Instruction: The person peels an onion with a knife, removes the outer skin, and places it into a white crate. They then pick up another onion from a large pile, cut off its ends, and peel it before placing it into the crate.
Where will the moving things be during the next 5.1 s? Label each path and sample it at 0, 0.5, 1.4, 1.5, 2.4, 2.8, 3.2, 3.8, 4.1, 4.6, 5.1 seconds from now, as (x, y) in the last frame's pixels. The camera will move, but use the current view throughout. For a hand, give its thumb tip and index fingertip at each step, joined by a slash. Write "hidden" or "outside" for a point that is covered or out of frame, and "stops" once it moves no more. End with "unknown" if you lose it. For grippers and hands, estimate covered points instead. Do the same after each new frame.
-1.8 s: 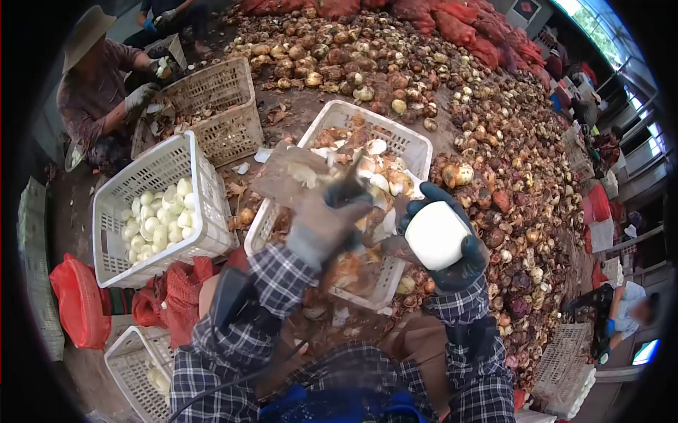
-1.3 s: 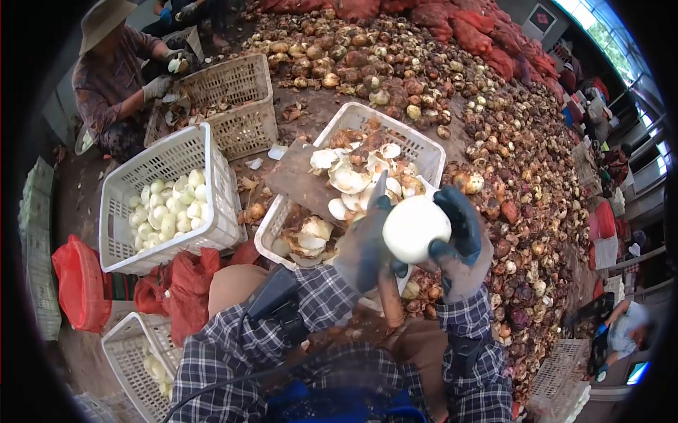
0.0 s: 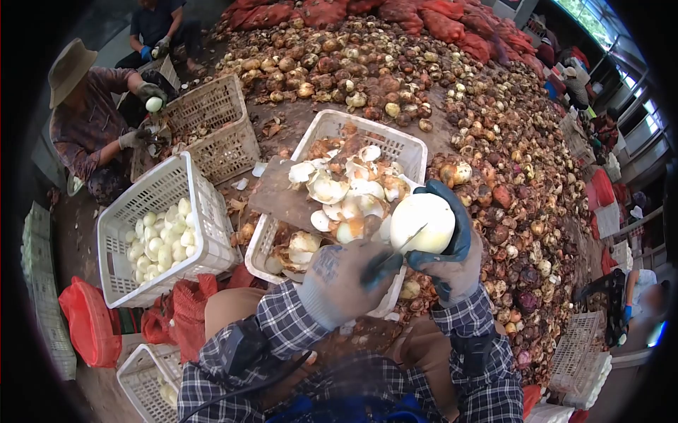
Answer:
peeled white onion: (422, 224) (443, 215) (420, 224) stops
wooden-handled knife: (392, 255) (375, 269) (371, 240) (386, 245) (393, 254) (392, 255) (394, 254) (379, 238) (389, 252) stops
left hand: (393, 279)/(392, 252) (388, 287)/(384, 261) (371, 246)/(364, 224) (380, 258)/(379, 228) (382, 279)/(385, 240) (377, 275)/(378, 239) (374, 271)/(376, 233) (365, 261)/(358, 224) (373, 272)/(369, 240) (371, 272)/(373, 234) (374, 271)/(376, 238)
right hand: (410, 260)/(437, 192) (456, 234)/(453, 191) (424, 236)/(433, 209) (427, 238)/(433, 208) (452, 233)/(436, 209) (446, 227)/(428, 210) (449, 225)/(429, 207) (441, 226)/(428, 209) (450, 222)/(429, 206) (450, 226)/(434, 209) (445, 233)/(431, 208)

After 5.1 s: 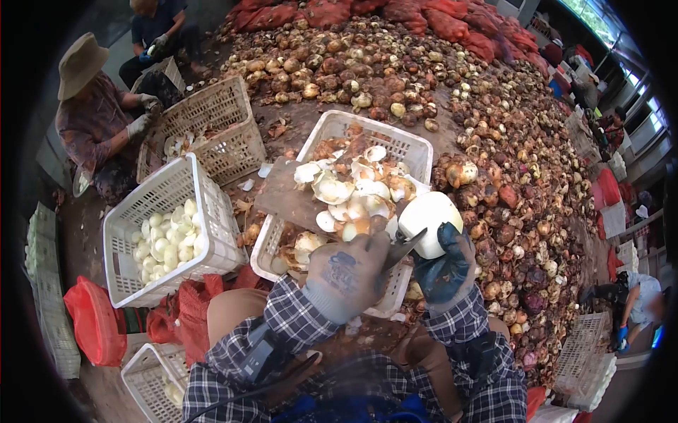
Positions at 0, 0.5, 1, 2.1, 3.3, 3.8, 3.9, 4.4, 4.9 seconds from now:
peeled white onion: (430, 223) (431, 223) (431, 222) (431, 227) (407, 226) (410, 241) (410, 241) (378, 226) (412, 234)
wooden-handled knife: (396, 252) (395, 250) (386, 244) (390, 253) (375, 237) (350, 223) (348, 222) (327, 209) (355, 223)
left hand: (379, 271)/(381, 239) (374, 271)/(378, 236) (372, 264)/(373, 226) (368, 265)/(368, 230) (365, 254)/(379, 201) (366, 238)/(369, 226) (368, 226)/(374, 220) (349, 204)/(352, 205) (376, 232)/(380, 223)
right hand: (449, 233)/(436, 209) (436, 239)/(447, 197) (419, 242)/(447, 200) (456, 228)/(438, 213) (395, 247)/(424, 201) (421, 252)/(414, 205) (415, 256)/(410, 202) (384, 246)/(395, 204) (432, 237)/(416, 199)

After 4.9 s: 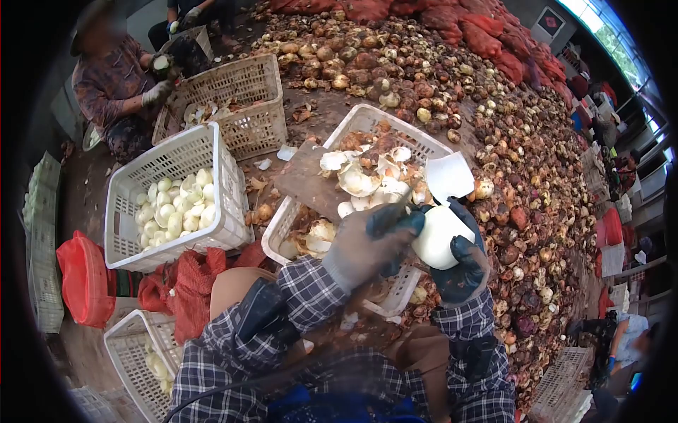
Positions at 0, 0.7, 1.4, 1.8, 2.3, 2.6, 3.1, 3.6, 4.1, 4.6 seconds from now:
peeled white onion: (441, 237) (432, 246) (415, 218) (436, 234) (431, 241) (424, 245) (433, 261) (545, 409) hidden hidden
wooden-handled knife: (389, 217) (395, 220) (353, 204) (377, 210) (400, 229) (384, 213) (359, 187) (382, 263) (369, 369) (401, 325)
left hand: (411, 229)/(411, 221) (407, 239)/(406, 230) (381, 208)/(381, 200) (413, 216)/(393, 178) (396, 241)/(395, 207) (392, 230)/(386, 210) (378, 194)/(371, 186) (413, 245)/(414, 246) (401, 349)/(402, 344) (400, 343)/(403, 339)
right hand: (462, 242)/(447, 204) (429, 255)/(431, 215) (441, 223)/(438, 205) (456, 240)/(442, 202) (418, 255)/(441, 206) (457, 229)/(423, 206) (472, 225)/(416, 212) (567, 413)/(561, 386) outside/(516, 422) (513, 259)/(516, 261)

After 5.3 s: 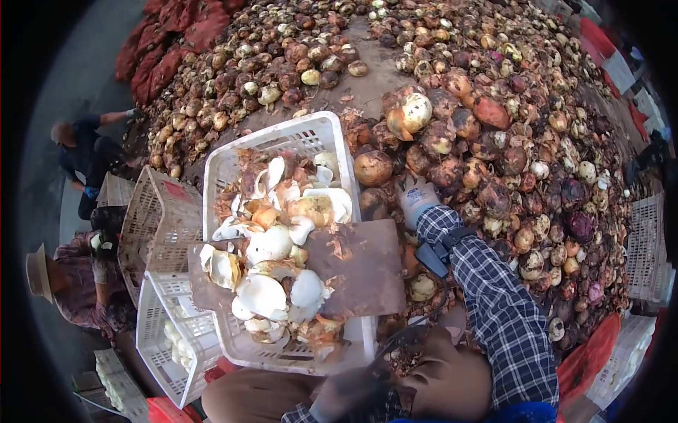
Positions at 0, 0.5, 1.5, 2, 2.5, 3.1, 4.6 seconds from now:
wooden-handled knife: (379, 360) (367, 366) (276, 289) (276, 299) (327, 343) (294, 339) (325, 323)
large brown-skinned onion: hidden (430, 205) (343, 288) (346, 308) (350, 317) (324, 339) (350, 304)
left hand: (378, 388)/(385, 376) (363, 399)/(370, 379) (291, 301)/(282, 289) (278, 305)/(270, 292) (330, 353)/(320, 335) (295, 338)/(307, 327) (345, 353)/(326, 324)
right hand: (409, 214)/(402, 180) (430, 209)/(438, 179) (332, 273)/(332, 244) (351, 315)/(333, 274) (349, 329)/(354, 283) (347, 355)/(343, 315) (352, 320)/(356, 266)

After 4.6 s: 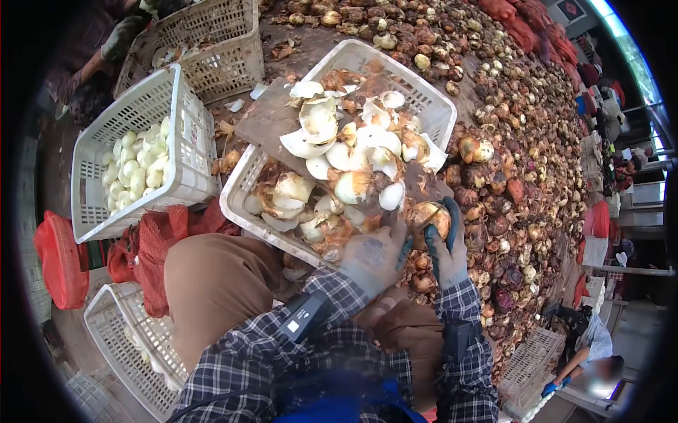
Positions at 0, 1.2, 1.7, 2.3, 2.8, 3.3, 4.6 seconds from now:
wooden-handled knife: (402, 224) (394, 218) (387, 213) (378, 206) (388, 221) (407, 230) (393, 234)
large brown-skinned onion: (429, 222) (422, 222) (431, 221) (431, 216) (422, 218) (419, 214) (419, 233)
left hand: (402, 256)/(398, 226) (396, 246)/(384, 231) (374, 249)/(364, 227) (377, 224)/(365, 205) (390, 239)/(377, 220) (396, 255)/(386, 235) (395, 247)/(391, 229)
right hand: (429, 233)/(451, 202) (419, 232)/(443, 203) (454, 219)/(449, 217) (458, 194)/(456, 193) (446, 201)/(443, 192) (442, 200)/(442, 191) (437, 235)/(427, 225)

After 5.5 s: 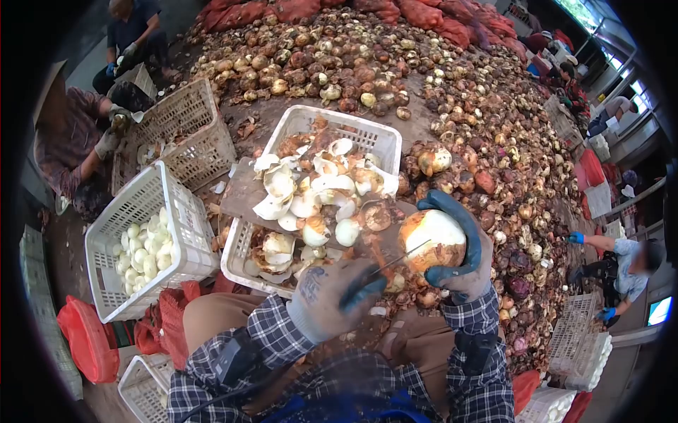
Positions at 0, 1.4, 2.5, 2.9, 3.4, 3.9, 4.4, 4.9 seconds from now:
wooden-handled knife: (386, 266) (392, 266) (362, 239) (349, 239) (328, 232) (343, 223) (312, 225) (333, 285)
large brown-skinned onion: (432, 242) (434, 228) (418, 236) (407, 237) (375, 237) (378, 246) (367, 262) (343, 252)
left hand: (377, 295)/(380, 272) (371, 286)/(374, 248) (364, 258)/(364, 229) (356, 255)/(355, 260) (351, 236)/(351, 238) (355, 249)/(348, 236) (332, 233)/(330, 227) (323, 224)/(342, 220)
right hand: (428, 283)/(441, 197) (478, 230)/(442, 205) (433, 248)/(428, 204) (427, 230)/(414, 215) (393, 241)/(392, 201) (377, 260)/(386, 213) (374, 278)/(367, 219) (334, 280)/(346, 204)

